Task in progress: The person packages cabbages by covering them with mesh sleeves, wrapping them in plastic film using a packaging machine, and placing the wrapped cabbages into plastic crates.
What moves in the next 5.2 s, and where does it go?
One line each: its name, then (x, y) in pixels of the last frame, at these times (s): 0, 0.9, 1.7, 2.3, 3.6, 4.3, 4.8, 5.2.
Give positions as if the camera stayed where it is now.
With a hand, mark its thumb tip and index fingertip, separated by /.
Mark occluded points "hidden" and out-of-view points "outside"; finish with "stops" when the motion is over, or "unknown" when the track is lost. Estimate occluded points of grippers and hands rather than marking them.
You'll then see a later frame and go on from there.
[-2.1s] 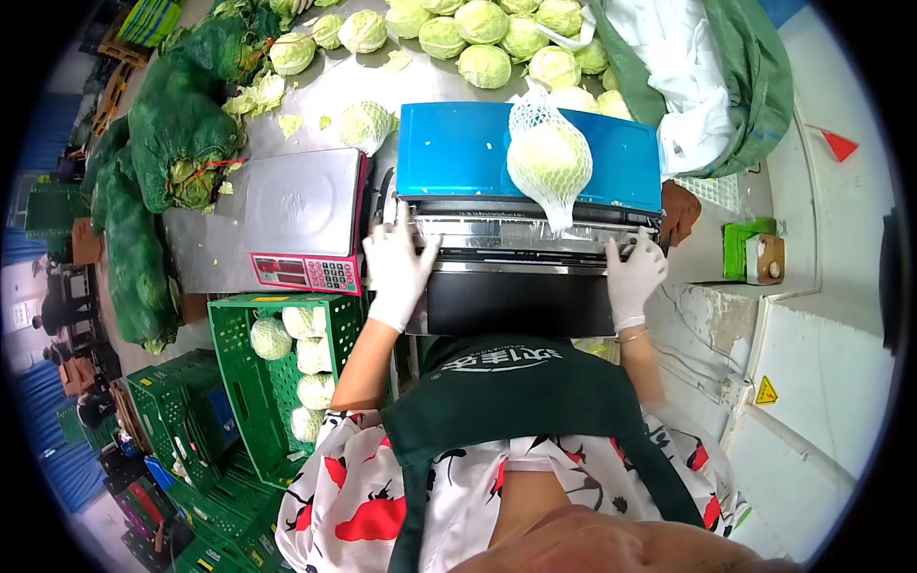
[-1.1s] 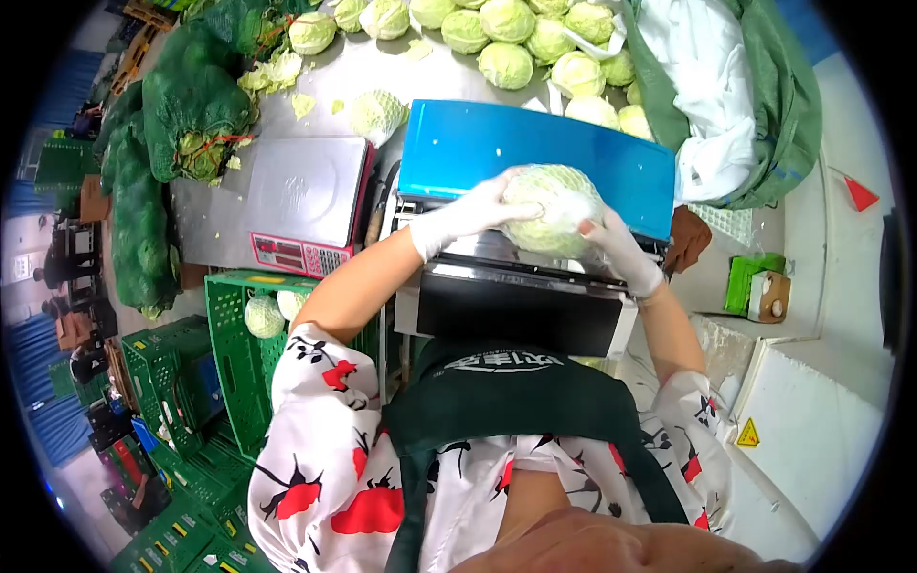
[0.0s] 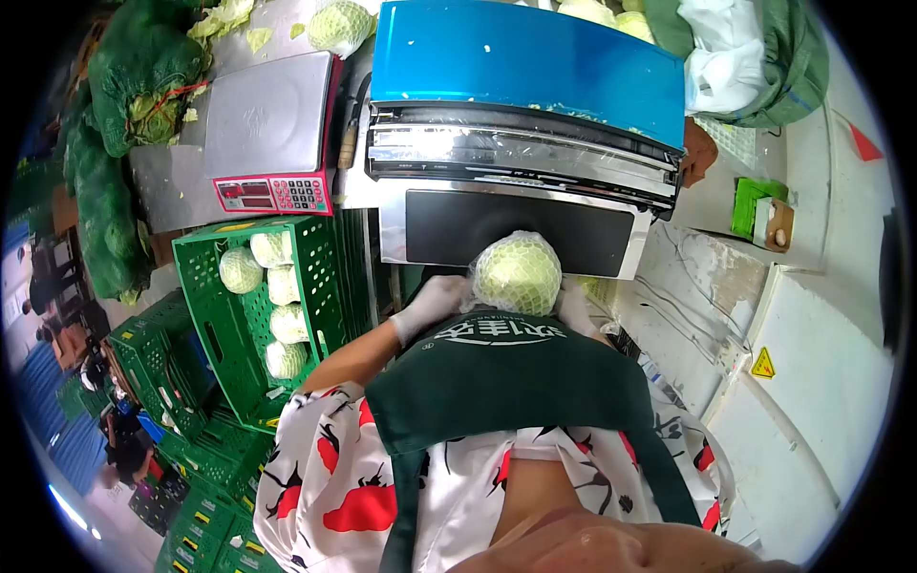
cabbage in white mesh sleeve: (517, 274) (350, 281) hidden hidden hidden hidden hidden hidden
pale green cabbage: outside outside outside outside (551, 33) (528, 37) stops
white foam mesh sleeve: hidden hidden hidden hidden (769, 89) (694, 177) (525, 262) (529, 149)
clear plastic film: (517, 274) (352, 279) hidden hidden hidden hidden hidden hidden
left hand: (466, 292)/(463, 287) (318, 266)/(340, 246) outside outside (539, 76)/(552, 21) (597, 122)/(606, 95) (518, 208)/(534, 175) (455, 122)/(477, 118)
right hand: (550, 287)/(549, 287) (521, 203)/(509, 185) outside outside (746, 48)/(733, 25) (613, 100)/(611, 64) (593, 206)/(548, 176) (591, 118)/(597, 117)

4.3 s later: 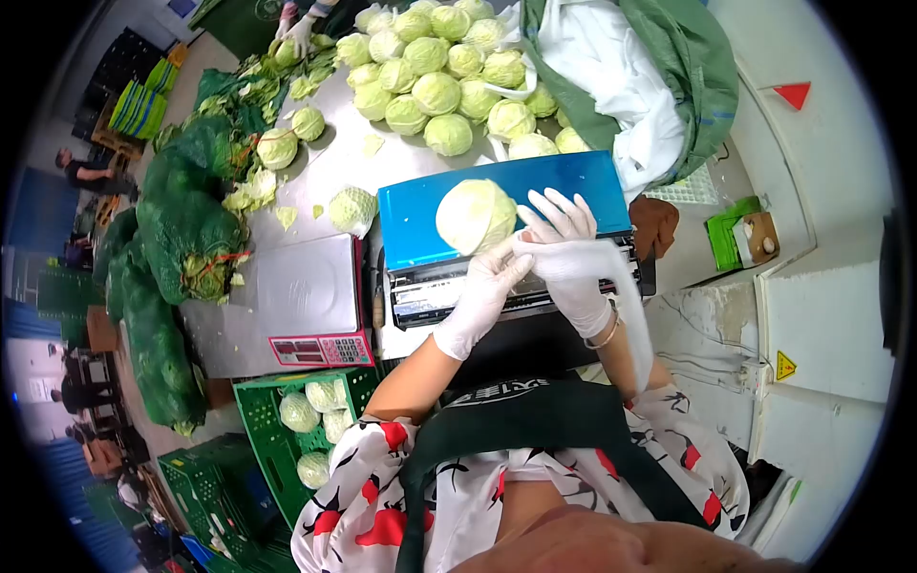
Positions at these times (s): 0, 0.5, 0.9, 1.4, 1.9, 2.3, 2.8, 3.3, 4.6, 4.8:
pale green cabbage: (476, 216) (476, 216) (476, 216) (474, 224) (479, 203) (502, 210) (501, 216) (501, 216) (504, 358) (495, 380)
white foam mesh sleeve: (595, 268) (497, 362) (494, 290) (473, 212) (480, 205) (502, 205) (501, 216) (501, 216) (504, 358) (495, 380)
clear plastic film: hidden hidden hidden hidden hidden hidden (495, 287) (508, 318) (504, 358) (495, 380)
left hand: (528, 259)/(534, 234) (490, 332)/(498, 308) (444, 285)/(459, 277) (425, 198)/(448, 194) (446, 194)/(464, 183) (462, 210)/(444, 188) (419, 291)/(388, 263) (420, 343)/(420, 315) (465, 385)/(460, 360) (446, 378)/(452, 367)
right hand: (532, 240)/(522, 218) (534, 316)/(505, 306) (537, 250)/(543, 246) (504, 160)/(503, 186) (515, 189)/(513, 164) (512, 216)/(529, 185) (584, 256)/(612, 237) (626, 328)/(622, 324) (575, 363)/(571, 361) (579, 351)/(574, 359)

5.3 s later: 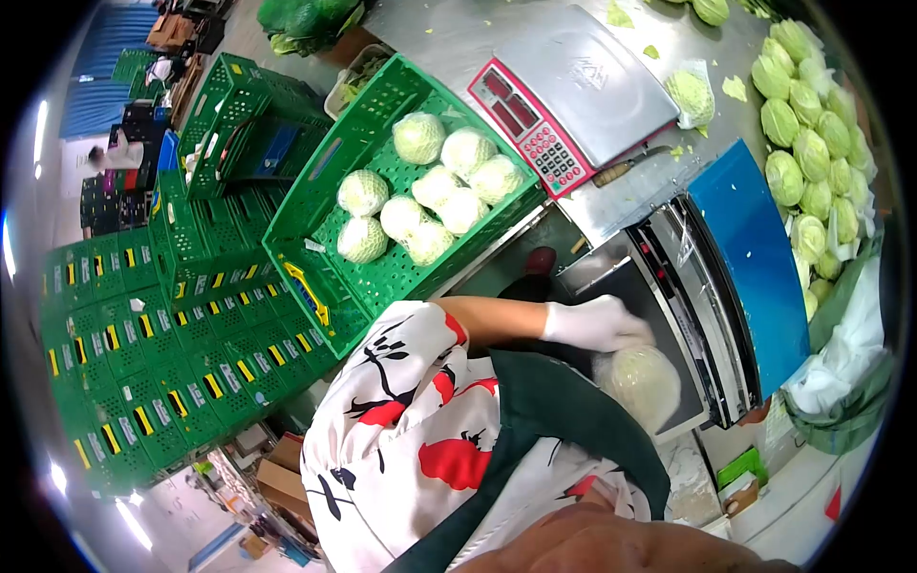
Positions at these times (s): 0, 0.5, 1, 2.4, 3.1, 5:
pale green cabbage: (638, 387) (576, 318) (383, 278) hidden hidden hidden
large pale green cabbage: outside outside outside outside (771, 170) (790, 297)
white foam mesh sleeve: (638, 387) (576, 318) (383, 278) hidden hidden hidden
clear plastic film: (638, 387) (576, 318) (383, 278) hidden hidden hidden
left hand: (633, 348)/(648, 337) (556, 273)/(579, 260) (354, 248)/(373, 255) outside (770, 164)/(767, 128) (780, 338)/(787, 339)
right hand: (651, 400)/(646, 394) (691, 299)/(710, 272) (727, 261)/(732, 245) (762, 165)/(773, 159) (808, 196)/(801, 181) (741, 411)/(746, 371)

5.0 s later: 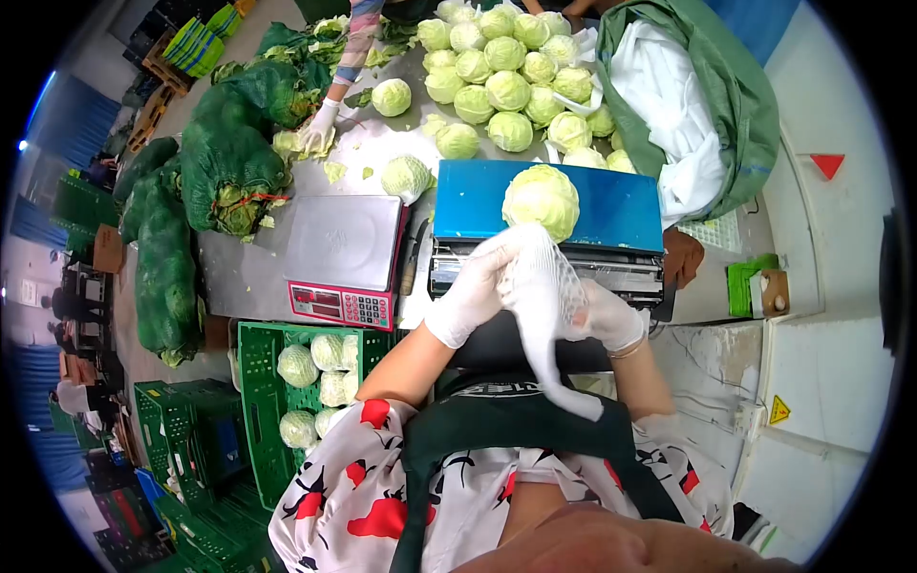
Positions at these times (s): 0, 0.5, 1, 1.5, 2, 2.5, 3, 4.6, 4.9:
large pale green cabbage: (540, 203) (540, 203) (539, 218) (520, 224) (563, 210) (571, 209) (571, 209) (526, 366) (516, 383)
white foam mesh sleeve: (542, 308) (536, 267) (538, 212) (533, 235) (563, 207) (572, 207) (572, 207) (526, 366) (516, 383)
clear plastic film: hidden hidden hidden hidden hidden (546, 271) (609, 237) (529, 371) (517, 382)
left hand: (516, 247)/(539, 233) (493, 244)/(501, 233) (507, 175)/(523, 178) (502, 207)/(516, 196) (502, 134)/(517, 129) (470, 273)/(452, 239) (507, 250)/(487, 189) (467, 366)/(470, 360) (508, 395)/(510, 388)
right hand: (570, 306)/(548, 284) (583, 248)/(597, 259) (582, 190)/(573, 203) (580, 218)/(567, 218) (584, 203)/(587, 185) (618, 273)/(639, 263) (710, 286)/(699, 275) (595, 377)/(588, 390) (523, 386)/(515, 386)

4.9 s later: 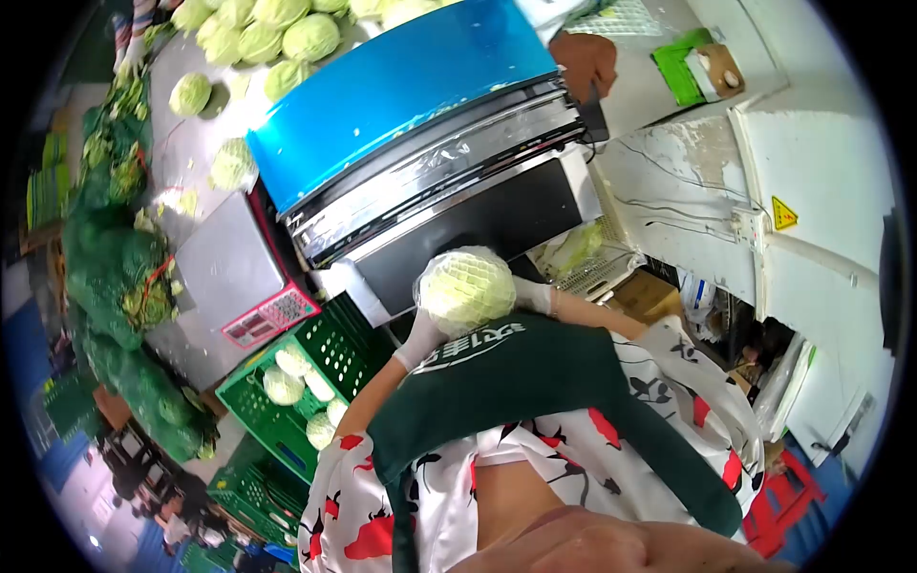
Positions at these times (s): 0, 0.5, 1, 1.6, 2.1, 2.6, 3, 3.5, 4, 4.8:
large pale green cabbage: (466, 289) (469, 297) (443, 263) (444, 261) (472, 303) (505, 323) (539, 334) (393, 415) (358, 466) (358, 466)
white foam mesh sleeve: (466, 289) (469, 297) (443, 263) (444, 262) (472, 303) (505, 323) (539, 334) (393, 415) (358, 466) (358, 466)
clear plastic film: (466, 289) (476, 299) (454, 258) (464, 261) (505, 323) (547, 341) (562, 356) (402, 450) (362, 496) hidden
black phone: (592, 115) (592, 115) (589, 100) (633, 129) (706, 233) (736, 297) hidden hidden hidden hidden
green plastic crate with yellow handles: (298, 384) (298, 384) (298, 384) (298, 384) (298, 384) (298, 384) (298, 384) (298, 384) (298, 384) (337, 457)
left hand: (462, 309)/(462, 298) (478, 203)/(521, 193) (421, 177)/(489, 190) (445, 185)/(508, 200) (519, 282)/(551, 293) (558, 302)/(584, 305) (548, 337)/(577, 335) (375, 476)/(376, 454) (354, 517)/(347, 518) (390, 498)/(392, 492)
right hand: (473, 291)/(468, 292) (508, 213)/(496, 215) (572, 117)/(606, 112) (627, 156)/(654, 142) (675, 324)/(664, 332) (732, 290)/(726, 303) (730, 266)/(742, 266) (676, 260)/(684, 247) (556, 293)/(557, 280) (246, 378)/(252, 367)

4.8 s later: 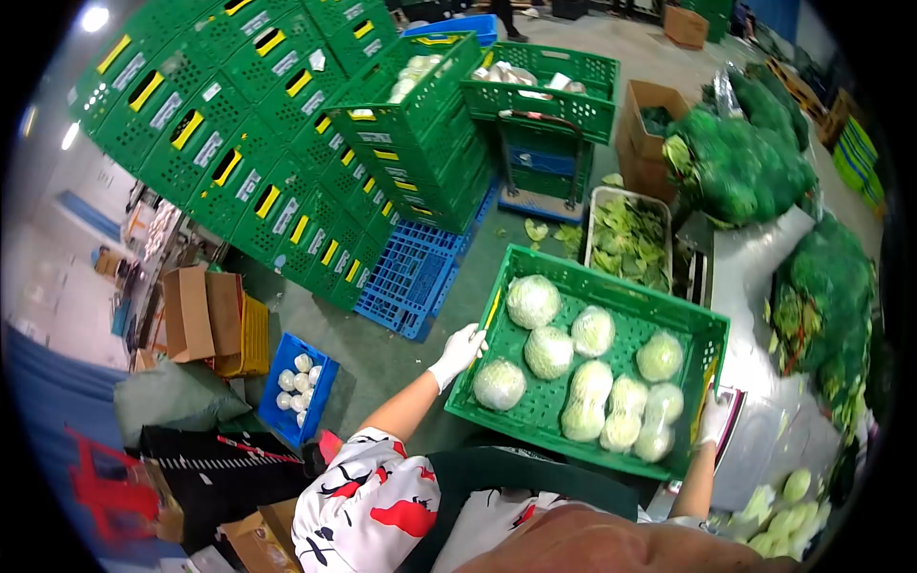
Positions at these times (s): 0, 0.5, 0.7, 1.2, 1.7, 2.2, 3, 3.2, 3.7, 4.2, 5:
cabbage in white mesh sleeve: (593, 331) (588, 331) (558, 314) (384, 219) (301, 177) (320, 110) (355, 66) (364, 47) (388, 43) (368, 64) hidden
pale green cabbage: (499, 384) (494, 385) (459, 375) (295, 298) (243, 276) (272, 218) (333, 149) (348, 125) (370, 109) (368, 122) hidden
large pale green cabbage: (533, 301) (526, 296) (487, 282) (325, 207) (264, 190) (273, 150) (307, 109) (317, 89) (347, 77) (330, 110) hidden
white foam mesh sleeve: (499, 384) (494, 385) (459, 375) (295, 298) (243, 276) (272, 218) (333, 149) (348, 125) (370, 109) (368, 122) hidden
white foam mesh sleeve: (533, 301) (526, 296) (487, 282) (325, 207) (264, 190) (273, 150) (307, 109) (317, 89) (347, 77) (330, 110) hidden
green plastic crate with yellow handles: (587, 365) (582, 355) (552, 341) (383, 255) (318, 199) (346, 118) (381, 68) (390, 49) (413, 50) (390, 66) hidden
left hand: (486, 332)/(486, 332) (481, 317)/(474, 334) (421, 297)/(424, 318) (234, 231)/(249, 245) (187, 215)/(197, 223) (206, 170)/(220, 171) (263, 104)/(277, 104) (278, 84)/(292, 84) (314, 64)/(326, 67) (297, 81)/(311, 86) (362, 276)/(362, 268)
right hand: (710, 388)/(706, 399) (709, 383)/(708, 399) (701, 366)/(703, 384) (560, 227)/(553, 255) (415, 87)/(413, 112) (410, 14)/(414, 22) outside/(421, 0) outside outside outside (348, 55)/(348, 53)

